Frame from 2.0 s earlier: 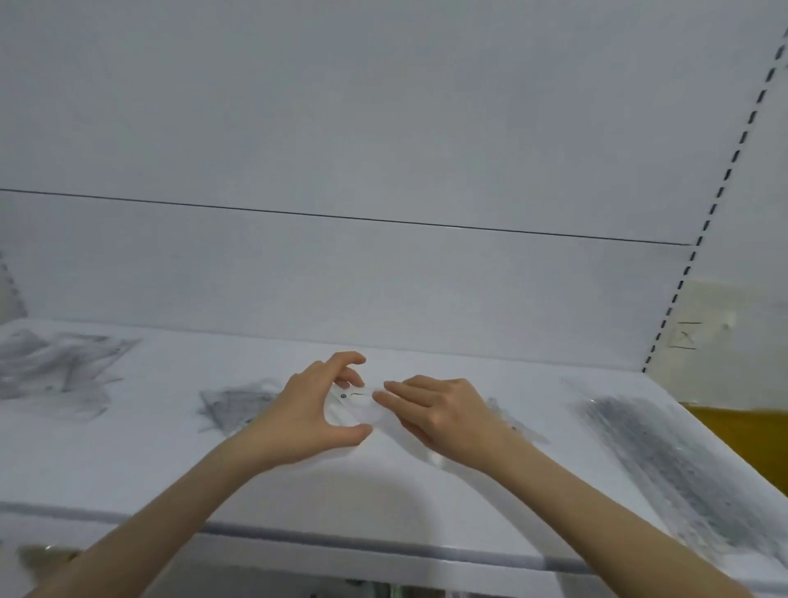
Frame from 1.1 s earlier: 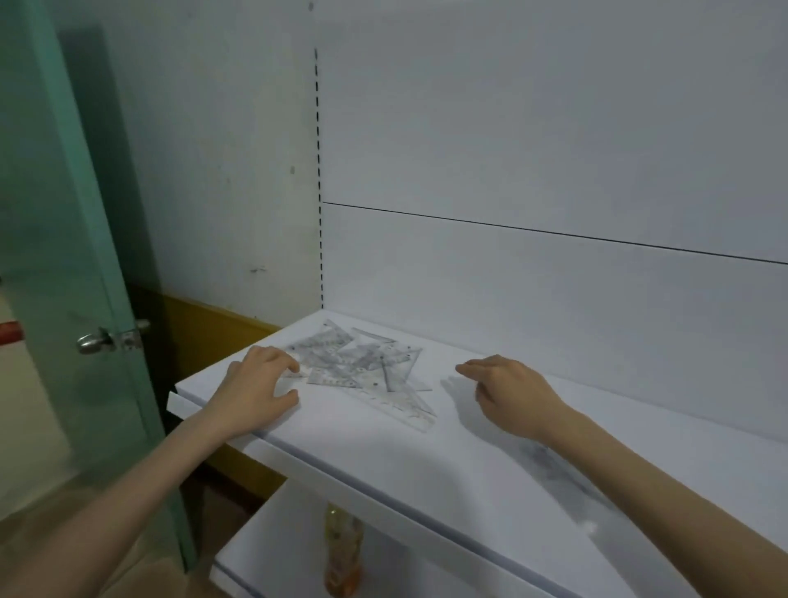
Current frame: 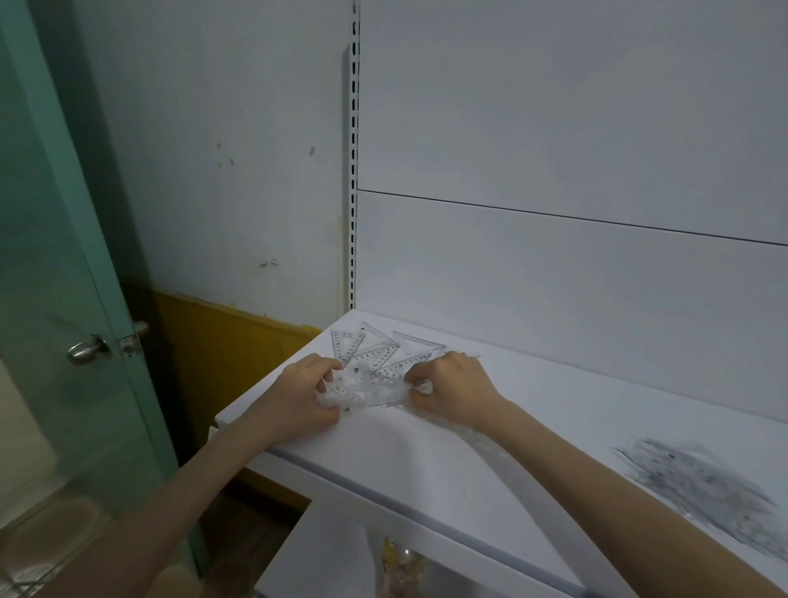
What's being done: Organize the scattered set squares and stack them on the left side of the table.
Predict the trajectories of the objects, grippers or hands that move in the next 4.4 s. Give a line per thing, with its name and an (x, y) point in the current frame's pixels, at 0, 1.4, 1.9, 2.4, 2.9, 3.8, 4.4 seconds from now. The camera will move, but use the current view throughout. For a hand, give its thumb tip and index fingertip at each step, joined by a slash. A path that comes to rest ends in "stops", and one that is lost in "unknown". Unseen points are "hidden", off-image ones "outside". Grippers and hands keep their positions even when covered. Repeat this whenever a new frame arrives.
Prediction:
clear plastic set square: (345, 390) outside outside hidden hidden hidden hidden
clear plastic set square: (400, 390) outside outside outside hidden hidden hidden
left hand: (342, 407)/(343, 367) outside outside outside outside/(782, 439) (342, 405)/(330, 357) (335, 406)/(332, 386)
right hand: (413, 382)/(406, 379) outside outside outside outside (394, 404)/(411, 390) (386, 395)/(397, 403)

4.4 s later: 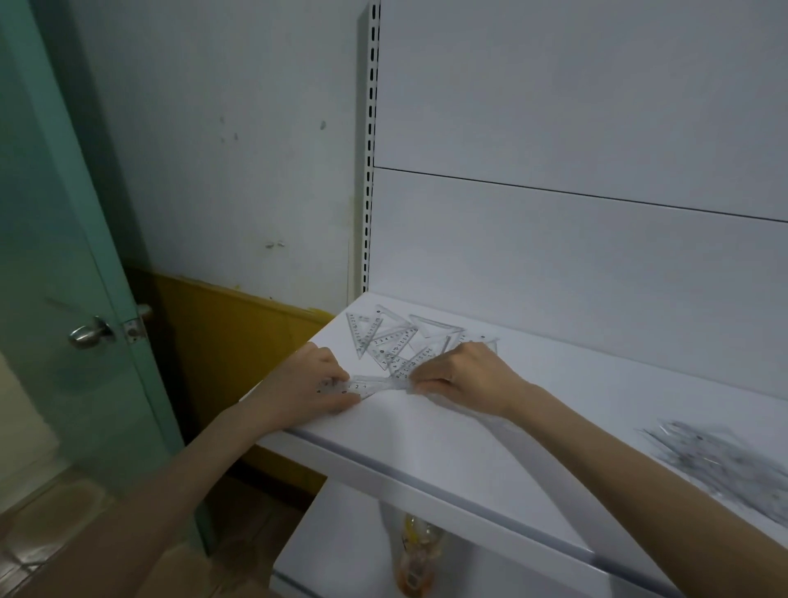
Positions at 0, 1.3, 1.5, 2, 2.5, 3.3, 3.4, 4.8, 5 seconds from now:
clear set square with black numbers: (359, 386) (342, 389) (406, 361) outside outside outside outside hidden hidden
clear plastic set square: (412, 380) (436, 320) (510, 327) outside outside hidden hidden hidden hidden
left hand: (362, 389)/(356, 370) (338, 402)/(331, 398) (407, 381)/(415, 365) outside outside outside outside (418, 397)/(398, 408) (398, 403)/(398, 406)
right hand: (414, 378)/(423, 387) (486, 345)/(475, 349) (565, 368)/(550, 365) outside outside outside outside (462, 395)/(479, 402) (474, 393)/(494, 408)

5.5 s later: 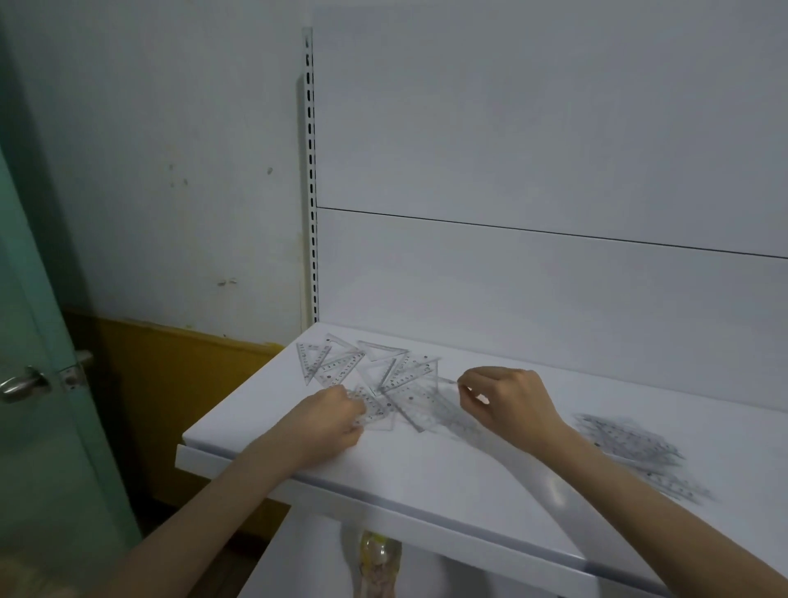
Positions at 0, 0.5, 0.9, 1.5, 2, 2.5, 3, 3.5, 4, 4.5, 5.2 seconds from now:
clear plastic set square: (367, 406) (341, 381) (478, 388) (555, 416) (624, 444) hidden hidden hidden hidden hidden hidden
clear plastic set square: (441, 386) (436, 366) (600, 371) (638, 445) hidden hidden hidden hidden hidden hidden hidden
clear set square with black numbers: hidden (350, 428) (350, 428) (350, 428) (350, 428) (378, 426) (346, 416) (410, 388) outside outside outside
clear plastic set square: (415, 404) (415, 404) (415, 404) (415, 404) (415, 404) (415, 404) (399, 406) (462, 372) outside outside hidden
left hand: (360, 414)/(350, 418) (334, 385)/(342, 379) (466, 398)/(467, 400) (522, 408)/(538, 409) (591, 425)/(596, 429) (397, 415)/(387, 389) (359, 430)/(339, 403) (426, 412)/(411, 367) outside outside outside
right hand: (468, 379)/(474, 396) (473, 375)/(467, 387) (648, 406)/(628, 391) (669, 468)/(664, 468) (717, 478)/(686, 455) (593, 406)/(578, 403) (408, 431)/(432, 425) (505, 394)/(509, 404) outside outside outside

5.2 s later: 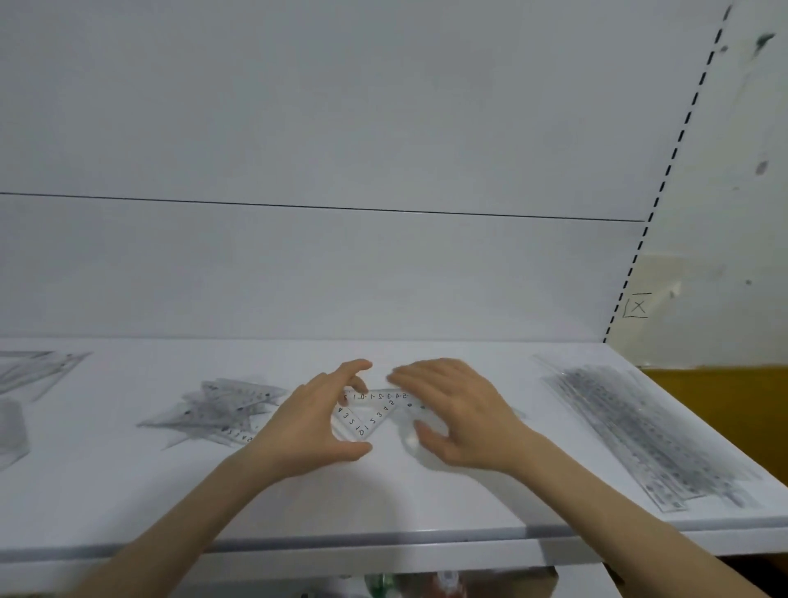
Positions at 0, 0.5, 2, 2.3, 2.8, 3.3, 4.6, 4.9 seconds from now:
clear set square with black numbers: (367, 411) (215, 417) hidden hidden hidden hidden hidden hidden
clear set square with black numbers: outside outside outside outside outside (164, 358) (301, 413) (212, 409)
clear plastic set square: hidden hidden outside outside (7, 364) (309, 372) hidden hidden
left hand: (373, 444)/(379, 366) (188, 439)/(179, 392) outside outside outside (165, 373)/(146, 386) (319, 408)/(309, 359) (149, 415)/(144, 377)
right hand: (417, 417)/(395, 376) (292, 394)/(267, 383) outside outside (26, 379)/(17, 380) (338, 387)/(314, 376) (320, 406)/(301, 385) (287, 379)/(282, 379)

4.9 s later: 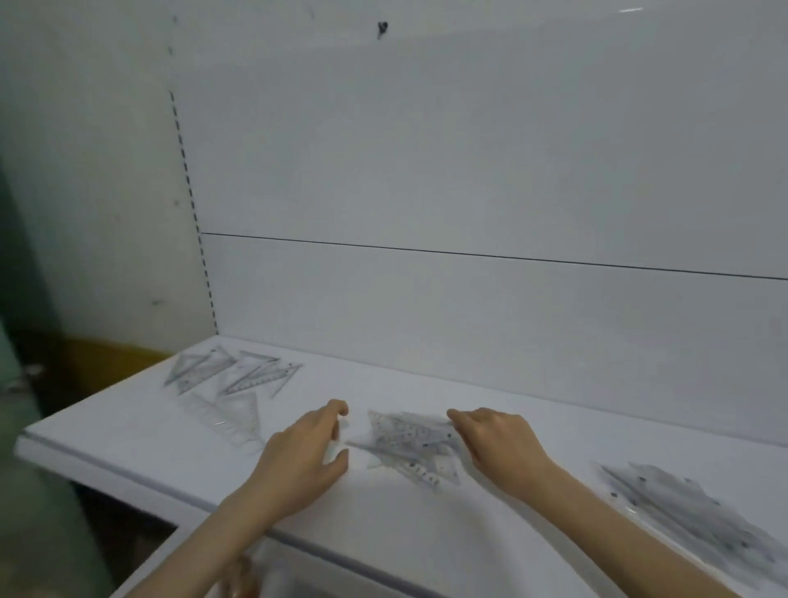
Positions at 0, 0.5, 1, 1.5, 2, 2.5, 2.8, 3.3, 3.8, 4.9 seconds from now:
clear straight ruler: (219, 422) (199, 423) (103, 461) (102, 426) (273, 406) (469, 442) (471, 441) (556, 474) outside hidden
clear set square with faint markings: (243, 409) (243, 409) (210, 431) (173, 482) (340, 459) (593, 503) (642, 483) hidden hidden hidden
left hand: (352, 439)/(351, 403) (212, 449)/(229, 417) (115, 479)/(133, 473) (125, 418)/(143, 405) (266, 416)/(286, 373) (465, 456)/(481, 423) (470, 455)/(482, 420) (548, 489)/(561, 459) outside (488, 438)/(489, 436)
right hand: (467, 431)/(458, 429) (333, 412)/(320, 400) (170, 462)/(210, 463) (162, 508)/(167, 502) (332, 478)/(336, 471) (661, 553)/(627, 504) (696, 527)/(682, 490) (674, 520)/(676, 441) outside (660, 454)/(639, 434)

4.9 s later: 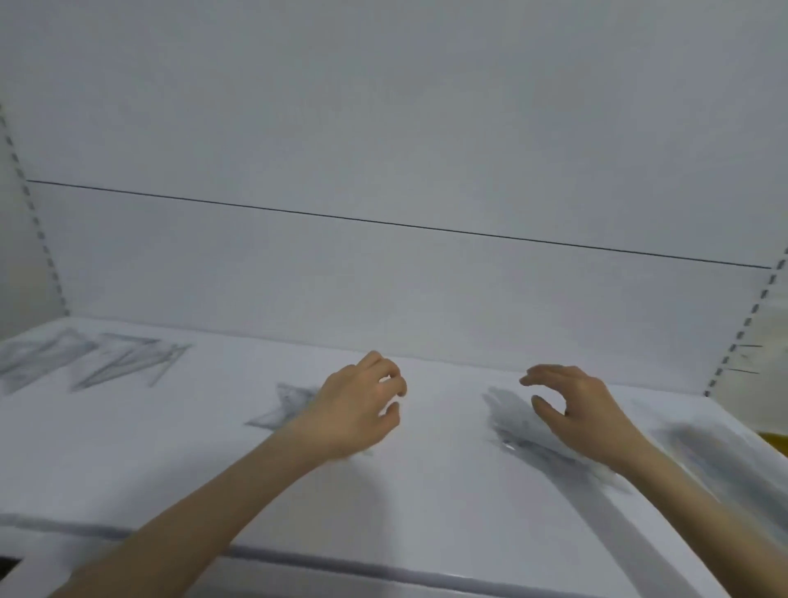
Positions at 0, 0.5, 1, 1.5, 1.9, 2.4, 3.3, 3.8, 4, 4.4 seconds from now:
clear set square with black numbers: (12, 355) (12, 355) (20, 367) outside outside outside outside (167, 361) (253, 372) (404, 393)
clear set square with black numbers: (49, 359) (49, 359) (41, 378) outside outside outside outside outside outside hidden
clear plastic set square: hidden hidden hidden hidden hidden hidden outside (167, 355) (293, 380) (581, 471)
left hand: (394, 402)/(395, 400) outside (2, 375)/(2, 350) outside outside outside outside (111, 387)/(121, 341) (208, 396)/(221, 355) (365, 412)/(387, 372)
right hand: (534, 398)/(519, 382) (134, 386)/(139, 371) outside/(70, 352) (22, 387)/(17, 387) outside outside outside (180, 368)/(173, 381) (312, 403)/(295, 393) (593, 495)/(604, 466)

